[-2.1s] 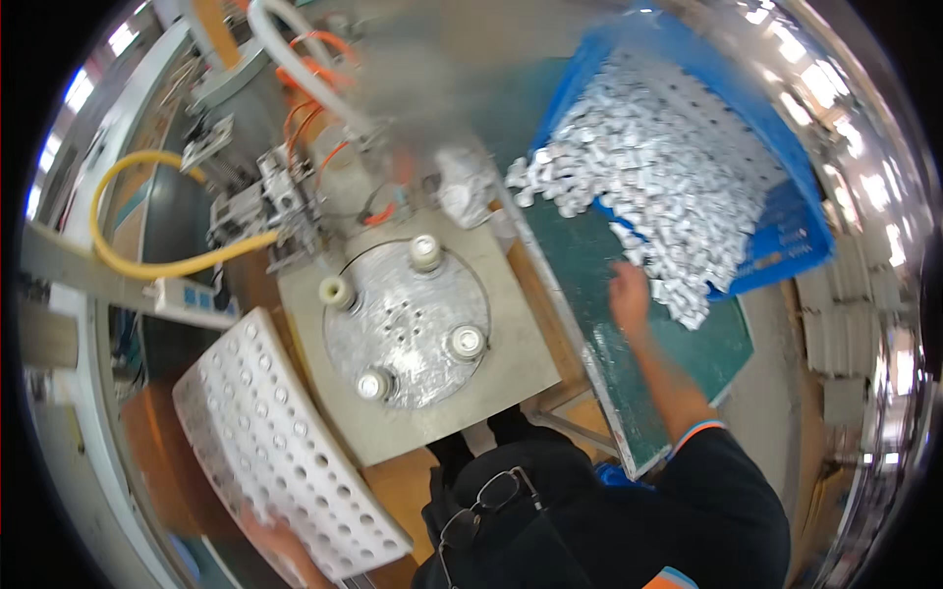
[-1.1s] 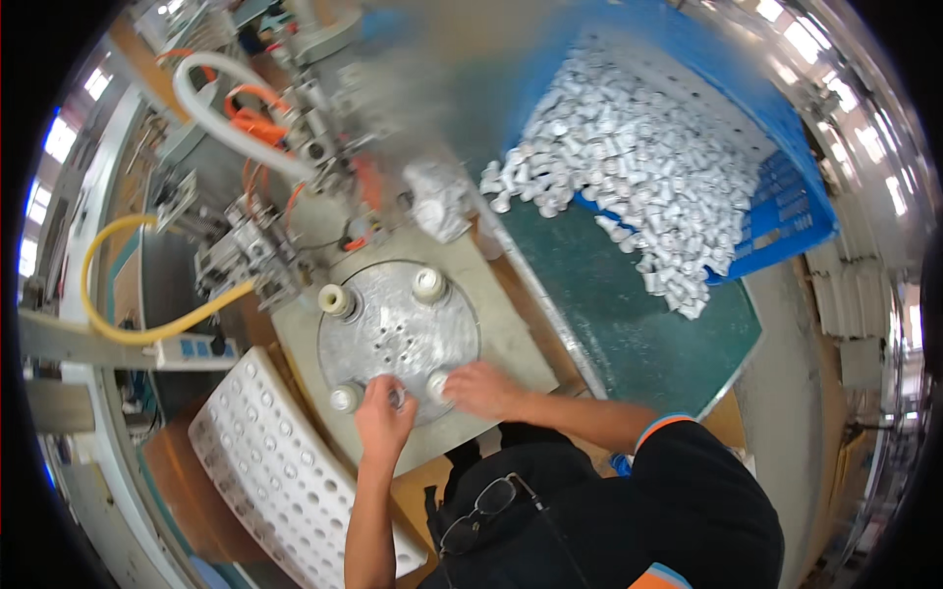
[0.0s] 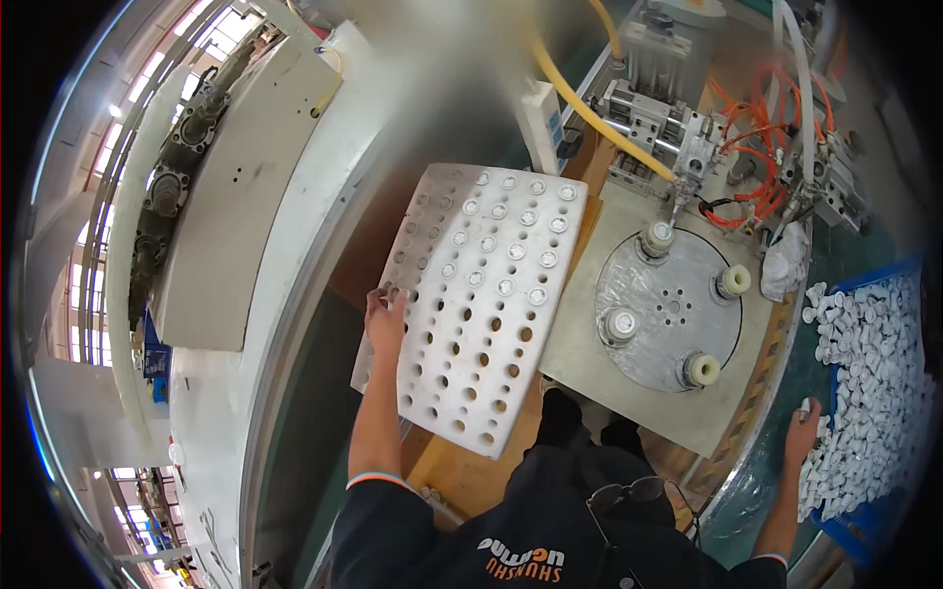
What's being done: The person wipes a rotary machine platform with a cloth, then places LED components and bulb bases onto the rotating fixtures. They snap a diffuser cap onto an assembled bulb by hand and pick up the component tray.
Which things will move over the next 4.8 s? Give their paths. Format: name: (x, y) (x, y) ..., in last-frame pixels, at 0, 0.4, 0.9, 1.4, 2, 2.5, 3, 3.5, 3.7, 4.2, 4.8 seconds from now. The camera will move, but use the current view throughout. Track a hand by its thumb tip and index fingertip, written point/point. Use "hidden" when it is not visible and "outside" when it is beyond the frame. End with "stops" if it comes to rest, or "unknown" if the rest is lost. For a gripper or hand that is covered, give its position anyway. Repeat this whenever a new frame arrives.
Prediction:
white bulb housing: (662, 233) (662, 233) (662, 233) (662, 233) (689, 369) (682, 362) hidden hidden hidden hidden hidden
white bulb housing: (622, 322) (622, 322) (622, 322) (622, 322) (622, 322) (622, 322) (622, 322) (692, 370) (700, 363) (433, 297) hidden
white bulb housing: (806, 406) (782, 411) (800, 390) (792, 382) (752, 333) stops
white bulb housing: hidden hidden hidden hidden (825, 426) (703, 374) (666, 349) (622, 322) stops
white bulb housing: hidden hidden hidden hidden hidden hidden hidden hidden (818, 421) (772, 422) (756, 374)
left hand: (416, 298)/(397, 293) (409, 327)/(388, 301) (691, 379)/(697, 365) (645, 354)/(647, 348) (691, 376)/(701, 354) (690, 375)/(696, 354) (675, 367)/(672, 357) (693, 382)/(696, 360) (697, 376)/(691, 350) (449, 303)/(432, 297) (430, 342)/(414, 316)
right hand: (805, 411)/(813, 399) (767, 429)/(777, 416) (707, 390)/(717, 374) (683, 379)/(697, 357) (814, 428)/(815, 421) (704, 375)/(708, 364) (810, 433)/(815, 420) (806, 429)/(807, 427) (810, 425)/(815, 415) (767, 427)/(770, 428) (698, 382)/(707, 370)

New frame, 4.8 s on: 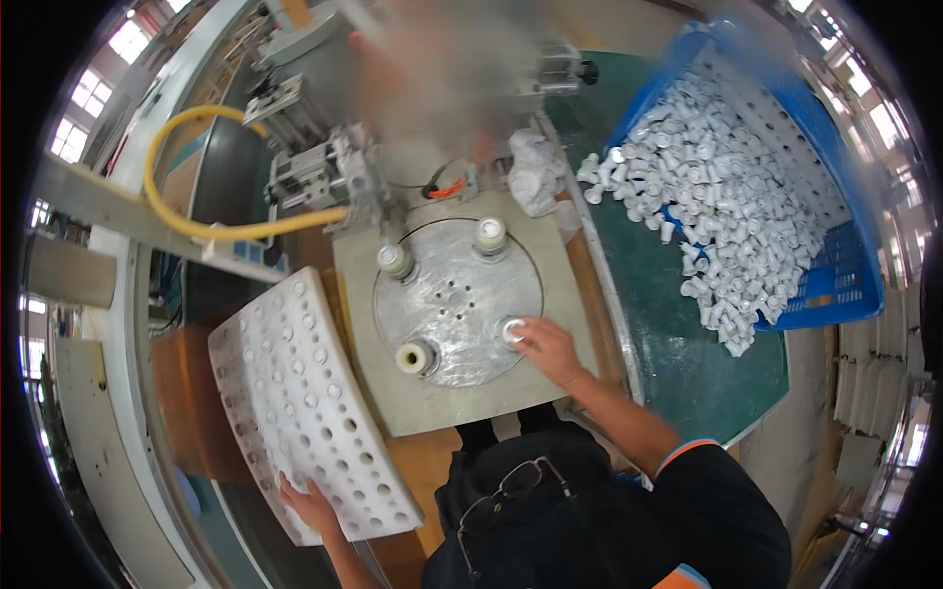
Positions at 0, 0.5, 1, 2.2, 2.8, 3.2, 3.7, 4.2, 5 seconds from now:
white bulb housing: (491, 231) (491, 231) (491, 231) (294, 464) hidden hidden hidden hidden hidden
white bulb housing: (392, 258) (392, 258) (392, 258) (392, 258) (392, 258) (503, 335) (410, 397) (315, 483) hidden
white bulb housing: (514, 331) (389, 256) stops
white bulb housing: hidden hidden (632, 261) (394, 264) stops
white bulb housing: hidden hidden hidden hidden (663, 252) (548, 327) (535, 358) (502, 336) (433, 358)
left hand: (305, 485)/(278, 477) (365, 436)/(361, 424) (498, 335)/(489, 321) (303, 462)/(283, 456) (412, 426)/(409, 417) (506, 355)/(495, 330) (427, 403)/(403, 388) (327, 483)/(300, 478) (491, 356)/(483, 345)
right hand: (515, 344)/(514, 330) (632, 237)/(642, 219) (640, 264)/(636, 253) (577, 300)/(575, 280) (662, 258)/(660, 251) (562, 326)/(560, 317) (570, 329)/(567, 324) (519, 332)/(515, 317) (618, 226)/(614, 224)

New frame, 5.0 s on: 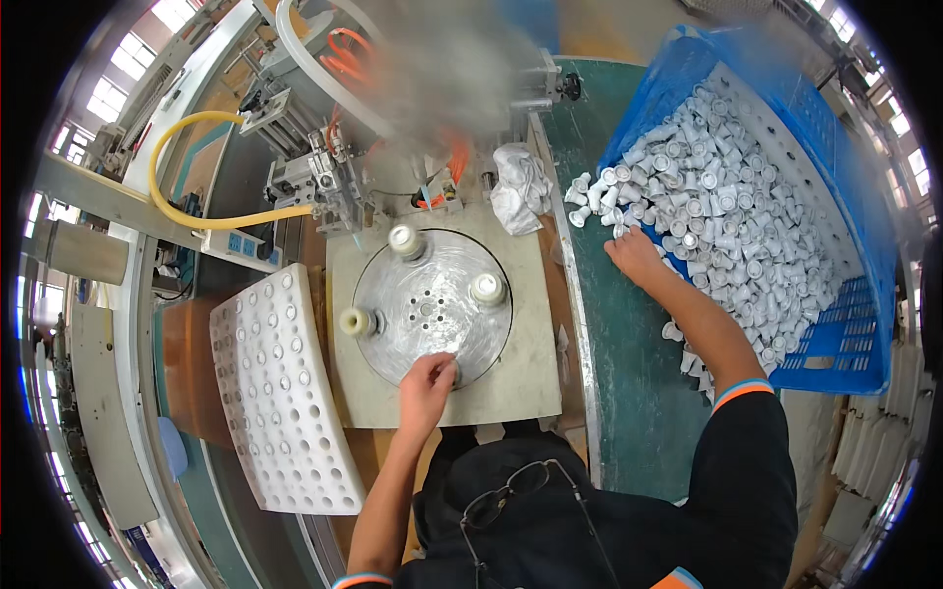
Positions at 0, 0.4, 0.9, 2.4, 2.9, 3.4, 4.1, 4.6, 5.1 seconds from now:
white bulb housing: (488, 287) (468, 353) (285, 419) hidden hidden hidden hidden hidden hidden
white bulb housing: (402, 239) (402, 239) (402, 239) (336, 405) (324, 415) hidden hidden hidden hidden
white bulb housing: (388, 363) (360, 365) (360, 365) (360, 365) (360, 365) (360, 365) (360, 365) (462, 357) (305, 447)
white bulb housing: hidden (561, 322) (555, 356) (414, 368) (329, 293) stops
white bulb housing: hidden hidden hidden hidden hidden (566, 268) (359, 365) stops
white bulb housing: hidden hidden hidden hidden hidden hidden hidden (536, 322) (479, 346)
left hand: (450, 370)/(446, 357) (475, 366)/(469, 342) (306, 418)/(289, 411) (326, 415)/(308, 405) (334, 419)/(318, 402) (436, 409)/(435, 397) (436, 389)/(431, 389) (474, 369)/(466, 341) (328, 446)/(308, 437)
right hand: (620, 255)/(617, 251) (596, 315)/(590, 299) (614, 332)/(608, 313) (497, 365)/(494, 350) (608, 262)/(616, 244) (579, 270)/(579, 264) (604, 269)/(609, 254) (553, 316)/(550, 309) (506, 340)/(502, 326)

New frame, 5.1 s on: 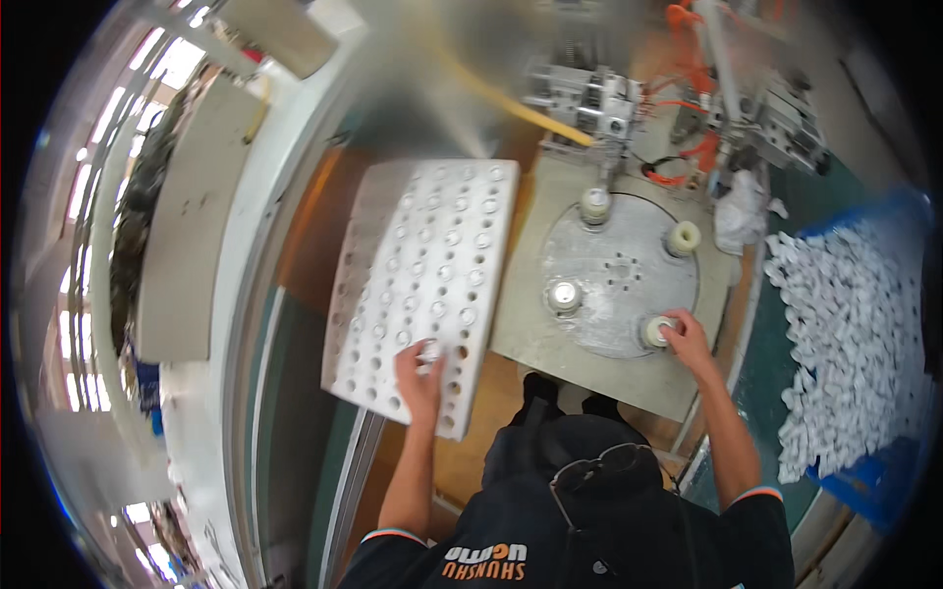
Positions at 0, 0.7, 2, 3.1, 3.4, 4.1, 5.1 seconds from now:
white bulb housing: (595, 200) (595, 200) (686, 322) (486, 359) hidden hidden hidden
white bulb housing: (563, 294) (563, 294) (563, 294) (563, 294) (563, 294) (605, 334) hidden
white bulb housing: (662, 328) (670, 234) (670, 234) (670, 234) (670, 234) (670, 234) (585, 337)
white bulb housing: hidden (811, 299) (678, 211) stops
white bulb housing: hidden hidden (774, 301) (557, 294) stops
white bulb housing: hidden hidden hidden (751, 266) (738, 281) (572, 209) (572, 209)
left hand: (447, 361)/(429, 344) (571, 356)/(574, 341) (644, 340)/(647, 316) (477, 370)/(473, 350) (624, 351)/(625, 325) (602, 345)/(600, 329) (588, 351)/(575, 324)
right hand: (663, 332)/(663, 319) (784, 297)/(787, 289) (762, 304)/(764, 300) (745, 270)/(752, 259) (747, 280)/(749, 277) (672, 325)/(675, 314) (657, 330)/(659, 317)

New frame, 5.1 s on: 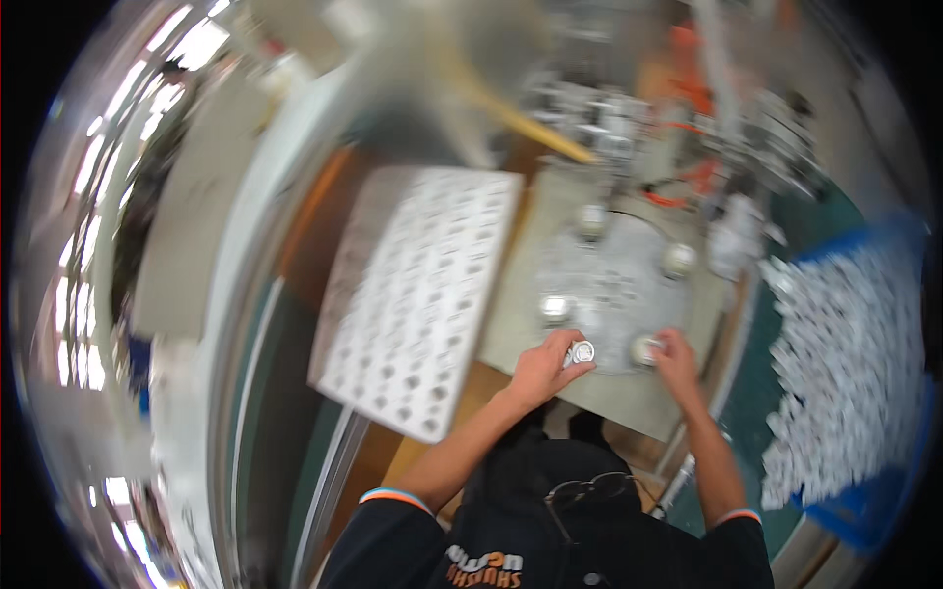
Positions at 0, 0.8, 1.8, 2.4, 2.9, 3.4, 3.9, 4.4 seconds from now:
white bulb housing: (679, 258) (679, 258) (719, 357) hidden hidden hidden hidden hidden
white bulb housing: (592, 218) (592, 218) (592, 218) (644, 348) (335, 367) hidden hidden hidden
white bulb housing: (554, 308) (554, 308) (554, 308) (554, 308) (554, 308) (554, 308) (554, 308) (603, 332)
white bulb housing: (648, 348) (563, 317) stops
white bulb housing: hidden hidden (809, 366) (717, 354) (608, 354) (606, 328) stops
white bulb housing: hidden hidden hidden hidden hidden hidden (764, 341) (641, 349)
left hand: (582, 365)/(571, 337) (319, 375)/(303, 357) (633, 362)/(633, 339) (639, 360)/(638, 332) (351, 366)/(332, 361) (333, 390)/(312, 369) (594, 372)/(596, 348) (612, 347)/(613, 325)
right hand: (653, 349)/(656, 337) (643, 372)/(648, 359) (771, 362)/(775, 359) (675, 348)/(678, 345) (660, 344)/(660, 332) (654, 357)/(662, 342) (758, 342)/(762, 337) (642, 347)/(646, 336)

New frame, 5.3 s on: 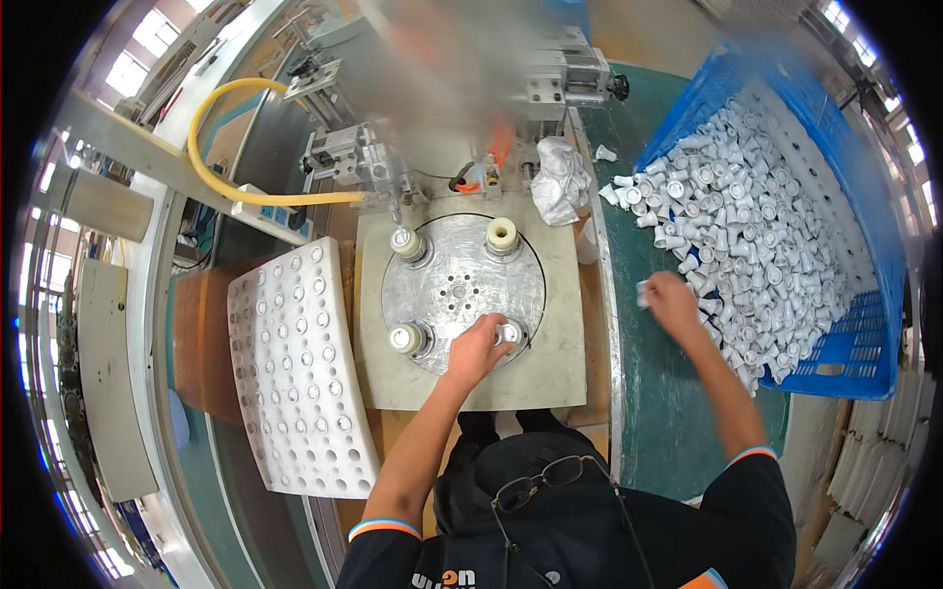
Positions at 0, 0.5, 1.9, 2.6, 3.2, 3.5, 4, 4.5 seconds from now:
white bulb housing: (508, 333) (339, 444) hidden hidden hidden hidden hidden hidden
white bulb housing: (402, 239) (402, 239) (402, 239) (513, 335) (474, 349) hidden hidden hidden
white bulb housing: (402, 339) (402, 339) (402, 339) (402, 339) (402, 339) (402, 339) (524, 331) (387, 454)
white bulb housing: (645, 293) (460, 361) (438, 246) stops
white bulb housing: hidden hidden (514, 332) (413, 325) stops
white bulb housing: hidden hidden hidden (705, 321) (517, 333) (414, 334) stops
white bulb housing: hidden hidden hidden hidden hidden hidden (644, 327) (531, 319)
left hand: (511, 346)/(500, 322) (347, 443)/(328, 440) (436, 381)/(438, 370) (515, 352)/(512, 326) (478, 352)/(474, 341) (471, 351)/(467, 338) (526, 343)/(516, 321) (400, 455)/(376, 446)
right hand: (644, 294)/(646, 293) (528, 350)/(522, 339) (517, 337)/(514, 322) (702, 318)/(710, 322) (521, 350)/(524, 341) (617, 342)/(620, 325) (644, 321)/(642, 318) (532, 313)/(529, 301)

